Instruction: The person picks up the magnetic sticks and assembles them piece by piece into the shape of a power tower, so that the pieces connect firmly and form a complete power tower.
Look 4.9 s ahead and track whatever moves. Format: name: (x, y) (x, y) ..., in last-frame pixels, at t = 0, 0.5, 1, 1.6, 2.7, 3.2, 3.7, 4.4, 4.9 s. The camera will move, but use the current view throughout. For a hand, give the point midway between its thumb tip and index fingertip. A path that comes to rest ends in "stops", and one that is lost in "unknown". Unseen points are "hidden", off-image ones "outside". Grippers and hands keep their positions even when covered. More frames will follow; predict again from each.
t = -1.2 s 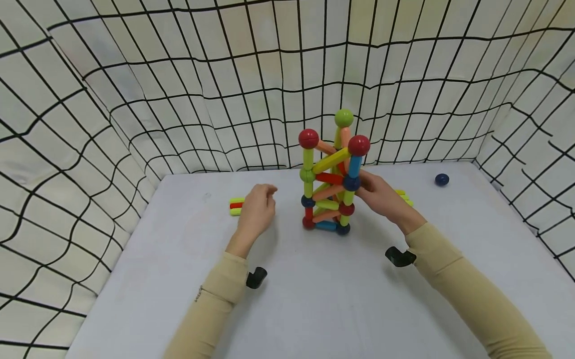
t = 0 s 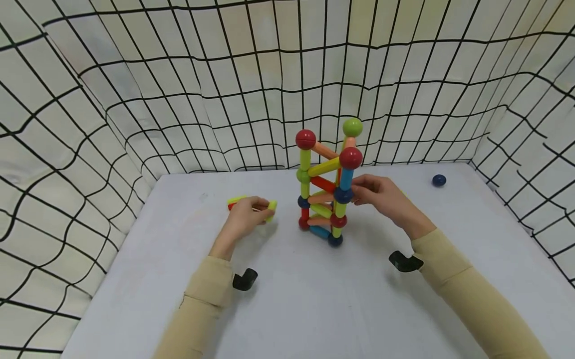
magnetic stick and ball tower: (328, 188) (328, 189) (327, 192) (327, 192) (326, 185) (315, 185) stops
short lime green stick: (270, 210) (311, 178) (319, 158) (323, 152) (313, 133) stops
short red stick: (232, 206) (232, 206) (232, 206) (232, 206) (232, 206) (232, 206) (244, 204) (267, 208) (292, 157)
left hand: (261, 209) (298, 177) (306, 157) (310, 154) (291, 168) (267, 159) (233, 201) (257, 203) (280, 154)
right hand: (338, 186) (326, 180) (329, 183) (329, 183) (332, 195) (325, 210) (328, 189) stops

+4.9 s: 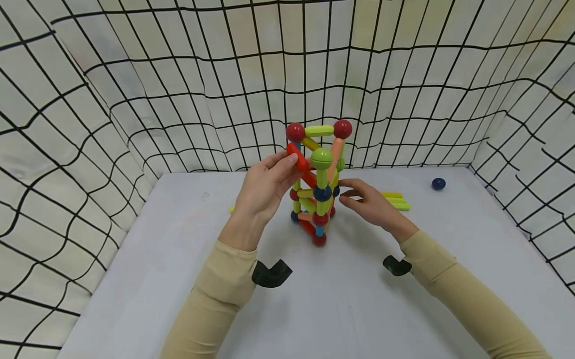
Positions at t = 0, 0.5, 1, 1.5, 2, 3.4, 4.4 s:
short lime green stick: (319, 131) (319, 131) (319, 131) (323, 130) (329, 133) stops
short red stick: (297, 157) (304, 147) (307, 143) (306, 138) (306, 133) stops
short lime green stick: (232, 209) (232, 209) (232, 209) (232, 209) (232, 209) (272, 207) (305, 146)
left hand: (283, 154) (290, 146) (295, 149) (301, 168) (280, 165) (262, 207) (300, 150)
right hand: (327, 191) (326, 191) (326, 191) (326, 193) (329, 205) (317, 185) (317, 186)

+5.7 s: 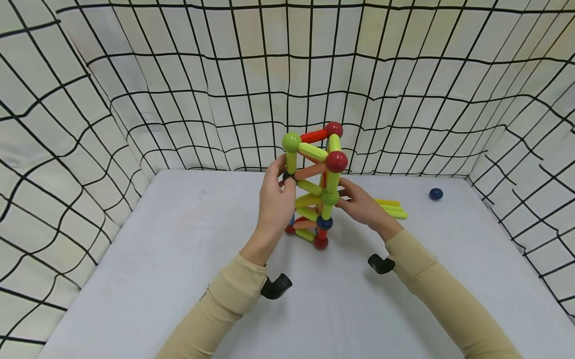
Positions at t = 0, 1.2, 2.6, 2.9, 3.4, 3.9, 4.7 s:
magnetic stick and ball tower: (313, 191) (320, 195) (323, 194) (328, 194) (320, 194) (317, 197) (322, 198)
short lime green stick: (334, 144) (338, 152) (343, 150) (346, 149) (344, 148) stops
short red stick: (314, 137) (321, 139) (323, 140) (327, 139) (325, 139) (317, 143) (316, 146)
short lime green stick: (313, 153) (311, 153) (316, 155) (321, 154) (320, 155) (319, 159) (328, 162)
long lime green stick: (396, 214) (388, 216) (338, 117) (343, 120) (340, 119) stops
long lime green stick: (392, 208) (392, 208) (392, 208) (392, 208) (392, 208) (385, 216) (379, 142)
left hand: (276, 165) (303, 181) (321, 184) (325, 183) (291, 145) (295, 152) (301, 160)
right hand: (317, 190) (381, 220) (329, 127) (336, 126) (367, 182) (375, 214) (369, 140)

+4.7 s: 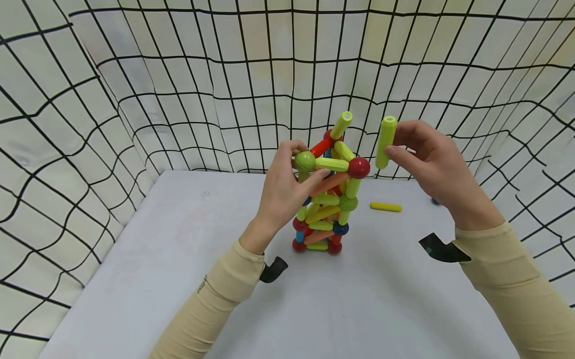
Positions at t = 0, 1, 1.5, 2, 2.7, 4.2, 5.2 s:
short lime green stick: (344, 152) (343, 151) (328, 141) (327, 145) stops
short red stick: (320, 149) (319, 149) (308, 145) (309, 152) (321, 161) (319, 161) (327, 165)
short lime green stick: (332, 165) (334, 165) (331, 156) (336, 160) (345, 162) hidden (345, 156)
long lime green stick: (341, 125) (339, 126) (324, 118) (326, 122) (331, 126) (325, 117) (322, 124)
long lime green stick: (385, 142) (356, 133) (348, 122) (352, 122) (359, 121) (365, 110) (349, 121)
long yellow stick: (386, 206) (386, 206) (386, 206) (382, 206) (376, 171) (348, 137) (357, 133)
left hand: (305, 162) (308, 162) (306, 160) (310, 175) (305, 161) (302, 135) (309, 157)
right hand: (373, 143) (345, 136) (372, 158) (375, 208) (362, 176) (335, 143) (427, 192)

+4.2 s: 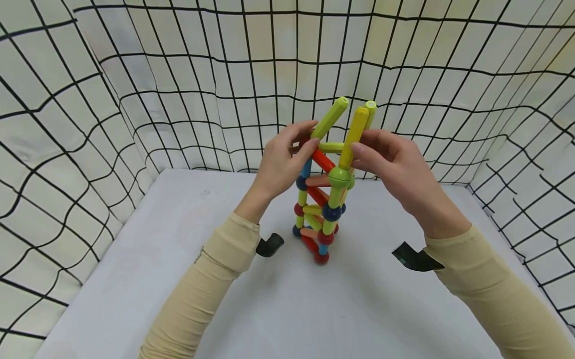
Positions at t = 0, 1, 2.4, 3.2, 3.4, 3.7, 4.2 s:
short red stick: (323, 162) (331, 166) (340, 169) stops
long lime green stick: (330, 118) (327, 125) (331, 129) (331, 129) (331, 129) (331, 129) (338, 127)
long lime green stick: (369, 112) (352, 122) (354, 119) (355, 118) (353, 116) (351, 119) (350, 123)
long yellow stick: (353, 138) (361, 134) (367, 134) (370, 134) (369, 134) (365, 134) (364, 134)
dark blue ball: (437, 201) (437, 201) (398, 137) (377, 89) (373, 90) (364, 90) (360, 91)
left hand: (306, 135) (314, 157) (303, 141) (338, 135) (336, 133) (337, 131) (319, 123)
right hand: (340, 143) (427, 194) (385, 139) (368, 90) (363, 91) (355, 92) (363, 96)

